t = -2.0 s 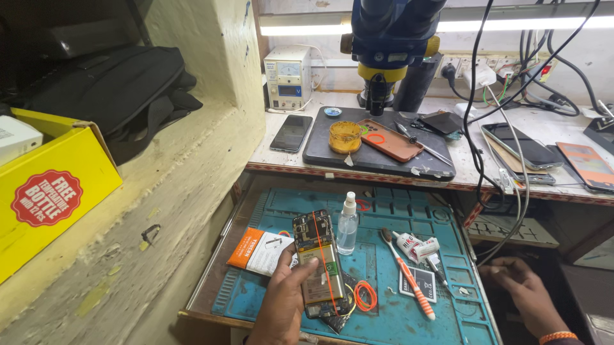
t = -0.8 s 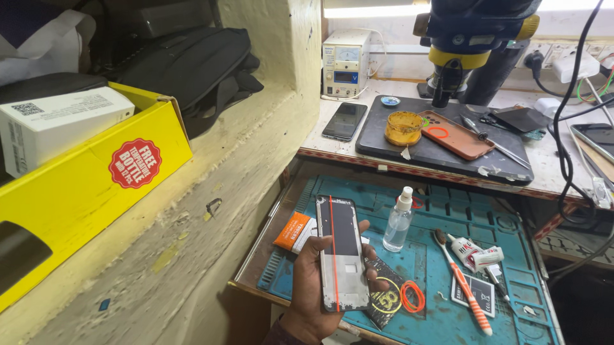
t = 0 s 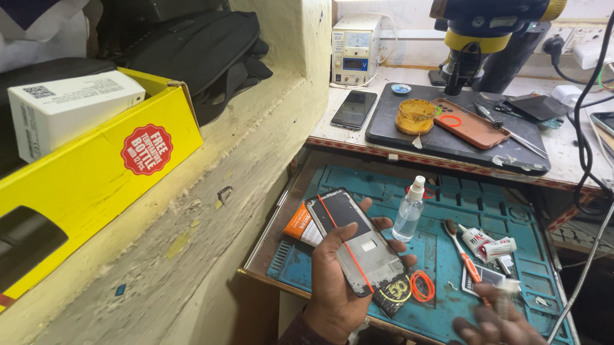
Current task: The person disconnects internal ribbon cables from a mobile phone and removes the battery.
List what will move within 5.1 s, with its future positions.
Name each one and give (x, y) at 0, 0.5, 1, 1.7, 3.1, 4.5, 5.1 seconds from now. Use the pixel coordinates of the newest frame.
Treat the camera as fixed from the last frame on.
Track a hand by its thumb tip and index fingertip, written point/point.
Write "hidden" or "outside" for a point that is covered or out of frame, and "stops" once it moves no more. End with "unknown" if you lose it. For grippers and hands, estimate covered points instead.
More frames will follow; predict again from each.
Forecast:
opened smartphone with exposed battery: (355, 241) (360, 248) (362, 251) (366, 250) (383, 240) (367, 255) (366, 258)
white charging cable: (590, 259) (590, 257) (591, 258) (593, 259) (613, 264) (605, 263) (603, 262)
left hand: (350, 224)/(368, 203) (358, 236)/(373, 224) (358, 240)/(372, 224) (377, 247)/(392, 246) (397, 253)/(379, 226) (405, 277)/(393, 242) (406, 284)/(393, 247)
right hand: (478, 322)/(447, 290) (412, 306)/(419, 293) (400, 299)/(413, 288) (422, 295)/(428, 272) (453, 275)/(451, 258) (446, 301)/(447, 298) (441, 306)/(445, 305)

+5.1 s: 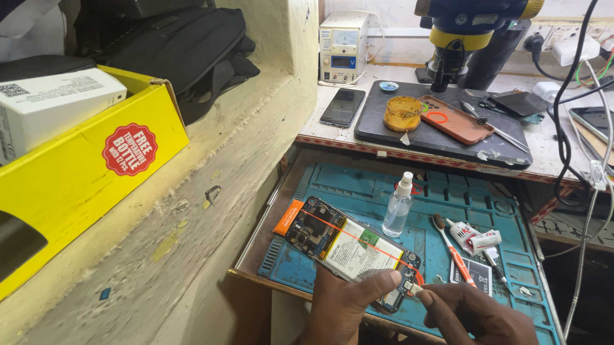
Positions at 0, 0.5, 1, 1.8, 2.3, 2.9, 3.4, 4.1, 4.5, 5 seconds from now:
opened smartphone with exposed battery: (353, 254) (359, 257) (375, 266) (386, 283) (391, 285) (391, 290) (390, 286) (385, 285) (365, 267) (361, 270)
left hand: (392, 278)/(380, 242) (401, 284)/(388, 251) (410, 308)/(405, 266) (400, 290)/(402, 257) (411, 298)/(410, 271) (411, 301)/(411, 271) (409, 295)/(406, 273) (403, 291)/(400, 269) (371, 252)/(372, 245) (361, 239)/(357, 234)
right hand: (429, 299)/(433, 298) (429, 292)/(429, 291) (431, 305)/(428, 280) (418, 268)/(416, 248) (411, 269)/(408, 259) (411, 275)/(410, 264) (410, 266)/(409, 258) (401, 261)/(399, 260) (399, 283)/(391, 268) (393, 295)/(388, 273)

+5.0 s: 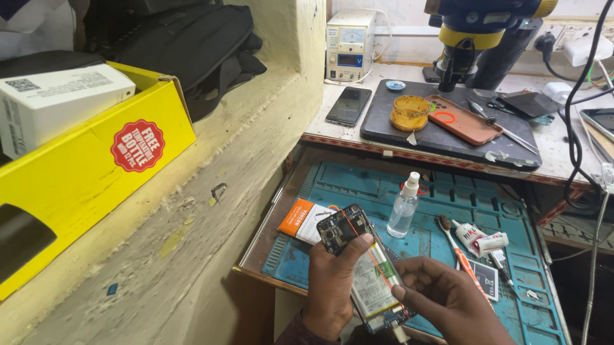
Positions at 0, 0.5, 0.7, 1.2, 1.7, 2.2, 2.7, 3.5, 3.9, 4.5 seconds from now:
opened smartphone with exposed battery: (366, 269) (365, 266) (364, 267) (364, 272) (365, 274) (366, 272) (370, 270) (384, 266) (384, 266) (390, 272)
left hand: (366, 238)/(363, 233) (361, 238)/(361, 235) (361, 238)/(358, 233) (328, 222)/(337, 214) (330, 226)/(341, 214) (359, 240)/(351, 225) (371, 259)/(373, 250) (388, 300)/(391, 271) (389, 301)/(392, 270) (390, 299)/(398, 270)
right hand: (398, 294)/(392, 273) (399, 290)/(395, 268) (398, 291)/(392, 267) (398, 290)/(391, 271) (397, 291)/(390, 271) (402, 286)/(390, 270) (405, 274)/(393, 271) (410, 272)/(399, 279) (409, 272)/(400, 281) (410, 268)/(408, 274)

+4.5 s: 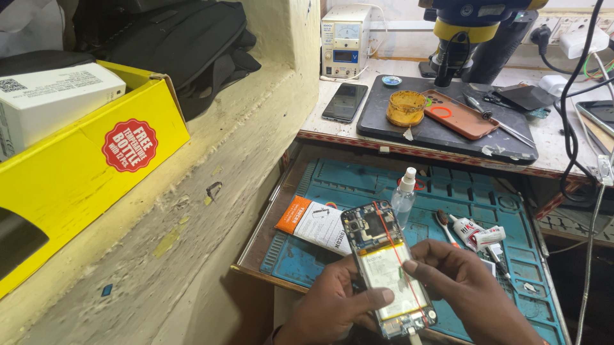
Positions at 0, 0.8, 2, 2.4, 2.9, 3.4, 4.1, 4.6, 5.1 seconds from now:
opened smartphone with exposed battery: (388, 269) (385, 273) (364, 252) (359, 251) (340, 244) (387, 282) (380, 280) (357, 273) (364, 281)
left hand: (387, 296)/(396, 267) (398, 299)/(392, 254) (362, 254)/(358, 233) (355, 252)/(350, 231) (331, 243)/(328, 215) (385, 278)/(386, 248) (376, 269)/(376, 238) (352, 254)/(352, 236) (364, 263)/(366, 248)
right hand: (407, 265)/(405, 271) (404, 269)/(408, 255) (402, 302)/(412, 289) (398, 296)/(406, 284) (407, 287)/(406, 277) (411, 263)/(410, 260) (405, 262)/(403, 256) (431, 249)/(434, 245) (419, 259)/(421, 253)

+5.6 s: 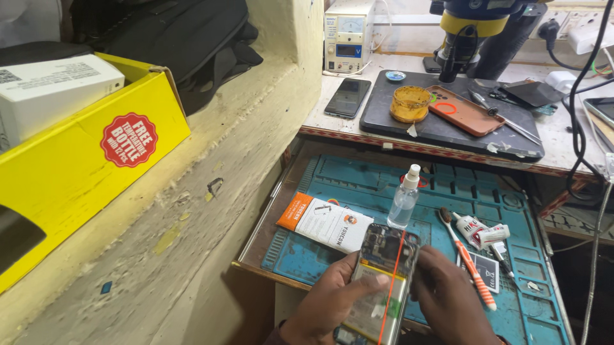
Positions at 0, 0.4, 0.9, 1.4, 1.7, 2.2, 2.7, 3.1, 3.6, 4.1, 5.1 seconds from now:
opened smartphone with exposed battery: (379, 286) (412, 321) (383, 279) (391, 279) (415, 308) (394, 282) (401, 283) (394, 278) (389, 278) (396, 282) (401, 280)
orange rubber band: (412, 266) (404, 265) (444, 255) (445, 237) (409, 304) (401, 269) (405, 269) (394, 266) (399, 265) (399, 273) (402, 263)
left hand: (383, 279)/(391, 264) (393, 342)/(414, 301) (380, 260)/(390, 251) (393, 272)/(394, 252) (402, 335)/(413, 306) (393, 275)/(392, 261) (368, 257)/(380, 263) (353, 254)/(374, 264) (387, 260)/(390, 258) (401, 269)/(401, 254) (398, 262)/(403, 253)
right hand: (409, 271)/(404, 250) (439, 272)/(407, 258) (548, 261)/(524, 252) (434, 251)/(447, 202) (428, 336)/(417, 291) (426, 299)/(431, 255) (428, 296)/(443, 280) (425, 295)/(433, 275) (418, 290)/(427, 275) (420, 271)/(414, 261) (408, 284)/(409, 278)

